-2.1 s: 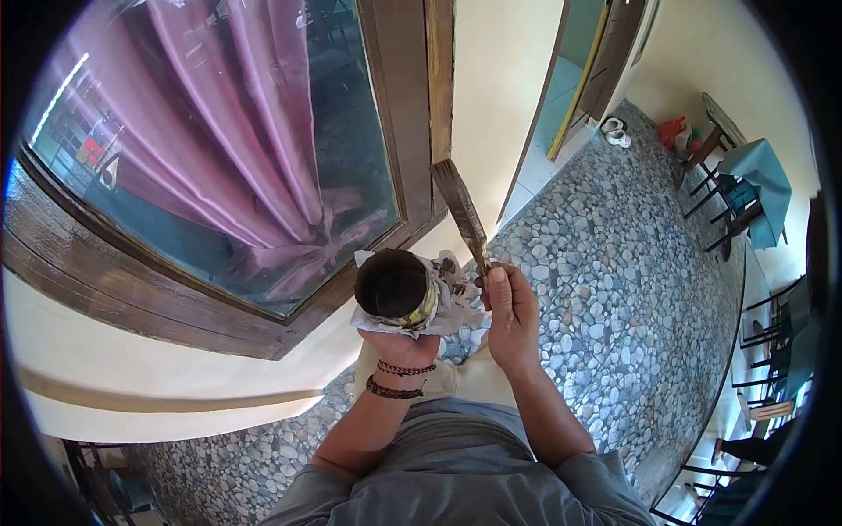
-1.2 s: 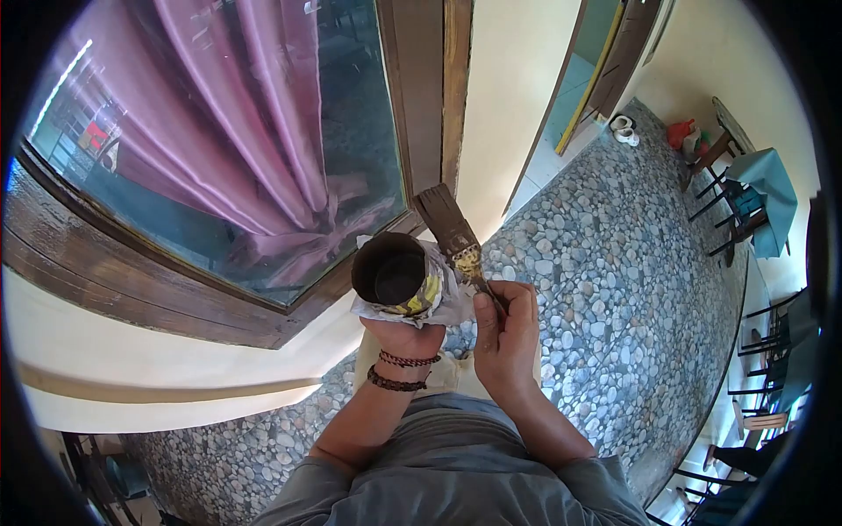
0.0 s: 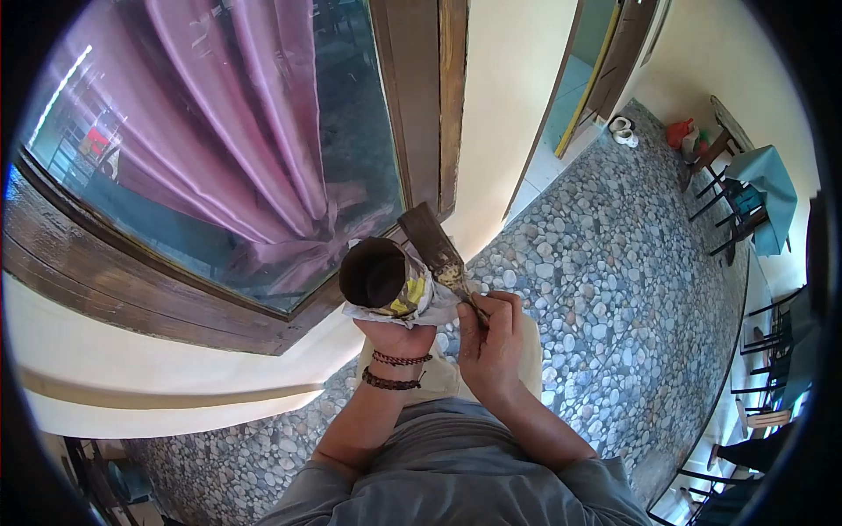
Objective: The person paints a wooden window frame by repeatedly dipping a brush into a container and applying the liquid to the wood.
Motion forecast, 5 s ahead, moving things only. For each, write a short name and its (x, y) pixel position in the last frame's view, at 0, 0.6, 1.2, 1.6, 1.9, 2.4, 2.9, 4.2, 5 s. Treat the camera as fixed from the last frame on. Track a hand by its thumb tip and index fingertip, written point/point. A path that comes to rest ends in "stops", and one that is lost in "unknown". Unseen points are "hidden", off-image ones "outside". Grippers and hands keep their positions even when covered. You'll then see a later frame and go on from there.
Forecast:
paintbrush with orange-tipped handle: (449, 270) (508, 259) (475, 274) (466, 287) (471, 288) (497, 262) (527, 260) (451, 310) (441, 297)
small paint can wrapped in paper: (384, 281) (387, 284) (400, 298) (410, 304) (415, 306) (418, 304) (416, 309) (424, 310) (430, 297)
left hand: (348, 279)/(382, 250) (344, 276)/(395, 246) (361, 288)/(395, 268) (379, 298)/(404, 280) (382, 298)/(409, 283) (387, 297)/(411, 283) (382, 297)/(412, 279) (390, 296)/(402, 276) (381, 288)/(406, 274)
right hand: (463, 312)/(478, 297) (537, 289)/(516, 293) (545, 280)/(503, 286) (521, 318)/(506, 284) (524, 311)/(515, 287) (565, 252)/(546, 252) (585, 261)/(577, 249) (473, 316)/(471, 282) (470, 319)/(449, 288)

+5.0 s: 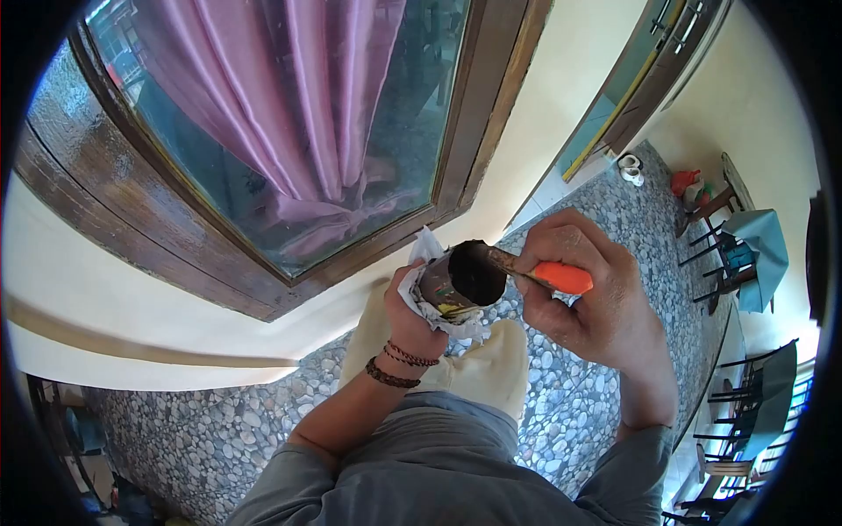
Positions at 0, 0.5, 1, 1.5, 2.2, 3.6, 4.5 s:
paintbrush with orange-tipped handle: (514, 266) (520, 260) (518, 250) (519, 258) (493, 310) (485, 304) (509, 270)
small paint can wrapped in paper: (460, 279) (461, 276) (463, 274) (462, 270) (453, 273) (443, 268) (442, 264)
left hand: (413, 262)/(441, 253) (416, 261)/(443, 249) (417, 255)/(447, 244) (419, 250)/(450, 241) (402, 254)/(435, 240) (410, 253)/(418, 237) (393, 258)/(409, 242)
right hand: (532, 292)/(530, 256) (547, 266)/(553, 235) (532, 266)/(542, 236) (524, 305)/(534, 259) (514, 359)/(512, 361) (504, 351)/(518, 350) (519, 306)/(549, 280)

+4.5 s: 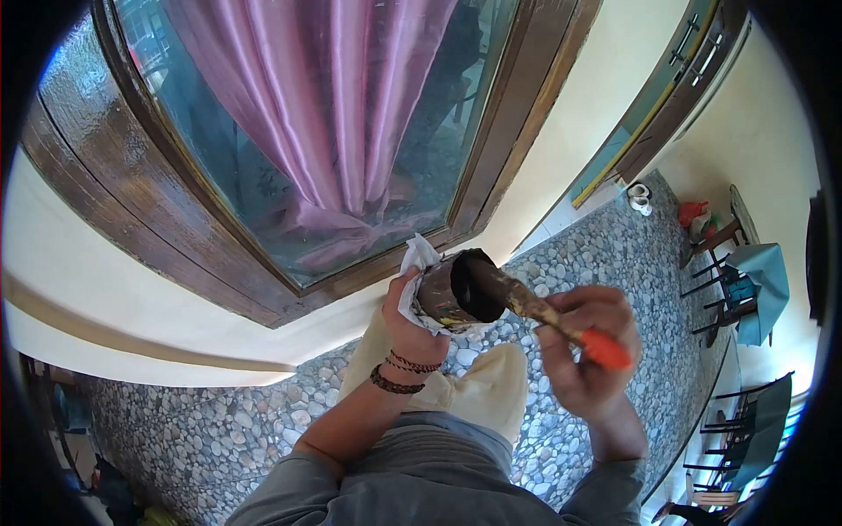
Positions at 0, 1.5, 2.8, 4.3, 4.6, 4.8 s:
paintbrush with orange-tipped handle: (530, 305) (552, 313) (546, 256) (637, 108) (629, 135) (621, 151)
small paint can wrapped in paper: (458, 289) (475, 303) (431, 317) (461, 298) (433, 316) (448, 306)
left hand: (411, 279)/(426, 265) (437, 291)/(447, 278) (412, 292)/(449, 295) (454, 264)/(475, 271) (421, 283)/(446, 287) (441, 277)/(463, 281)
right hand: (536, 339)/(568, 318) (552, 334)/(593, 329) (569, 276)/(566, 267) (666, 152)/(659, 138) (655, 173)/(648, 161) (646, 188)/(638, 176)

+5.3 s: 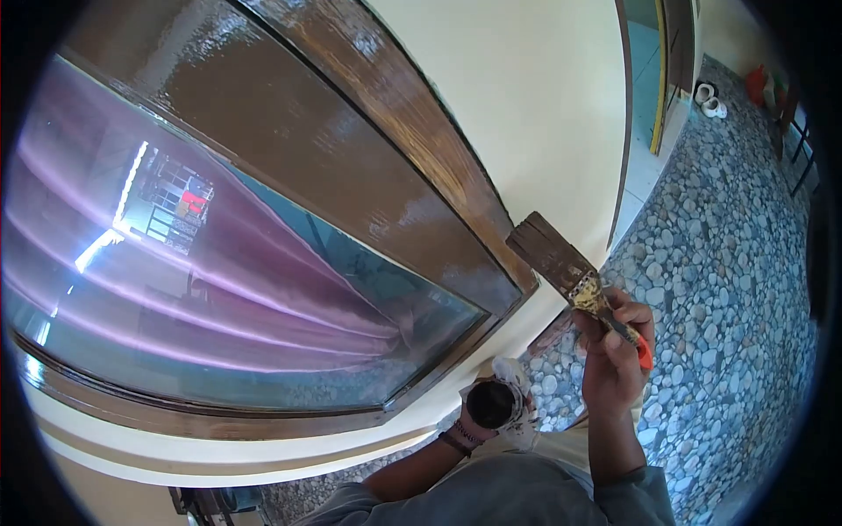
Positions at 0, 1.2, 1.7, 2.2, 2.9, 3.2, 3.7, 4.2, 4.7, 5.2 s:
paintbrush with orange-tipped handle: (584, 292) (627, 379) (586, 333) (598, 151) outside (435, 11) (530, 219) (523, 224) (540, 225) (411, 82)
small paint can wrapped in paper: (493, 404) (493, 426) (509, 412) (518, 385) (502, 397) (508, 396) (496, 400) (488, 406) (483, 413) (482, 412)
left hand: (486, 375)/(518, 378) (471, 404)/(506, 402) (475, 374)/(511, 366) (476, 332)/(513, 321) (474, 335)/(514, 330) (483, 340)/(525, 336) (482, 368)/(519, 362) (478, 377)/(504, 377) (479, 385)/(503, 386) (476, 388)/(496, 384)
right hand: (617, 336)/(620, 308) (676, 476)/(705, 391) (635, 373)/(630, 328) (696, 236)/(676, 166) (509, 78)/outside (556, 105)/(554, 25) (596, 277)/(586, 231) (578, 275)/(565, 242) (589, 279)/(580, 241) (531, 178)/(498, 77)

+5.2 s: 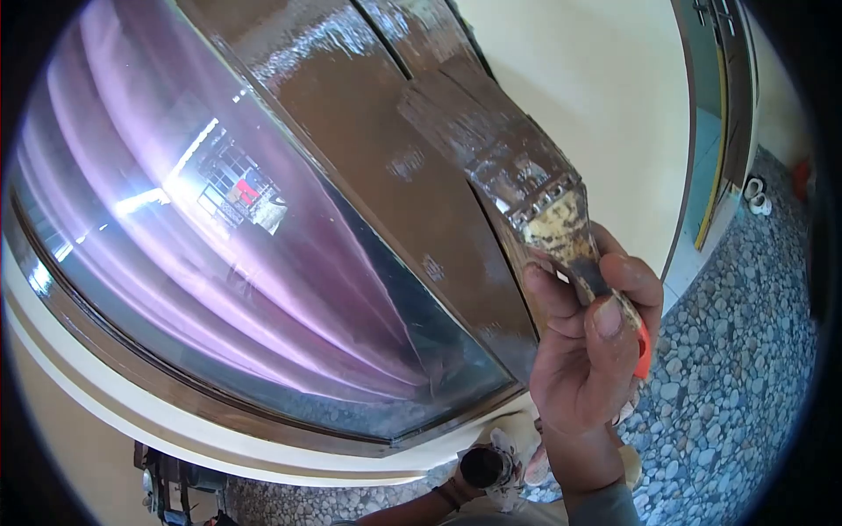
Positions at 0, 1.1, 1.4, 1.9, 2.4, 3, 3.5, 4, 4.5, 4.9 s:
paintbrush with orange-tipped handle: (553, 221) (554, 244) (543, 233) (535, 250) (529, 243) (536, 277) (538, 300) (546, 319) (549, 334) (548, 341)
left hand: (486, 446)/(505, 446) (497, 439)/(522, 445) (493, 439)/(520, 445) (491, 434)/(523, 440) (490, 439)/(515, 447) (489, 443)/(515, 451) (480, 445)/(507, 450) (480, 449)/(501, 455) stops
right hand: (610, 313)/(610, 237) (599, 319)/(602, 271) (586, 311)/(591, 258) (574, 316)/(578, 276) (565, 312)/(573, 267) (564, 337)/(564, 309) (557, 353)/(560, 329) (561, 364)/(565, 346) (557, 373)/(562, 359) (556, 380)/(562, 365)

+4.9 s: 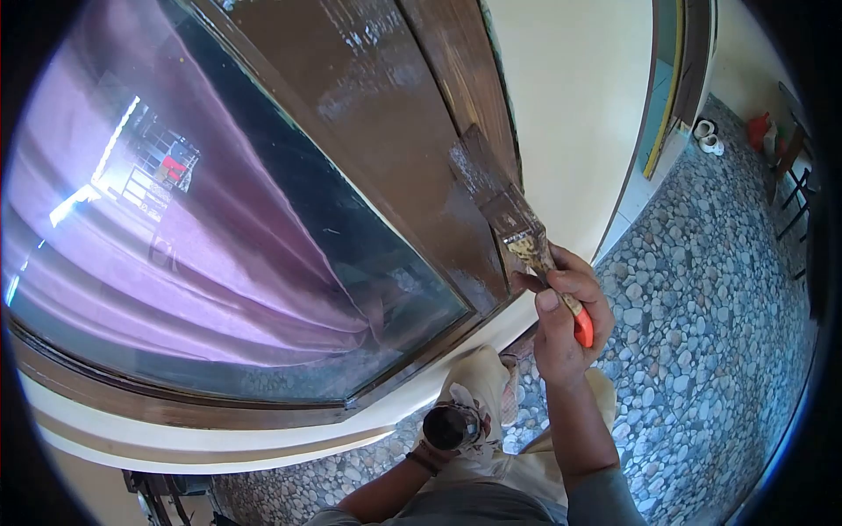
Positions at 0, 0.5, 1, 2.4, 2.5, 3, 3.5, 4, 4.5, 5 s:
paintbrush with orange-tipped handle: (524, 242) (527, 261) (528, 281) (532, 304) (531, 304) (530, 314) (559, 349) (585, 414) (581, 441) (568, 426)
small paint can wrapped in paper: (450, 426) (446, 428) (445, 435) (444, 447) (444, 447) (444, 452) (446, 449) (475, 431) (485, 434) (467, 435)
left hand: (449, 400)/(472, 406) (448, 398)/(470, 405) (443, 403)/(472, 407) (444, 418)/(471, 425) (444, 417)/(471, 423) (446, 423)/(474, 429) (441, 426)/(470, 428) (450, 415)/(481, 411) (454, 417)/(488, 412) (438, 418)/(471, 414)
right hand: (544, 296)/(549, 275) (542, 306)/(547, 290) (538, 315)/(542, 302) (534, 328)/(539, 316) (535, 328)/(540, 316) (535, 337)/(538, 324) (569, 370)/(567, 358) (613, 435)/(607, 419) (605, 459)/(604, 445) (589, 442)/(588, 428)

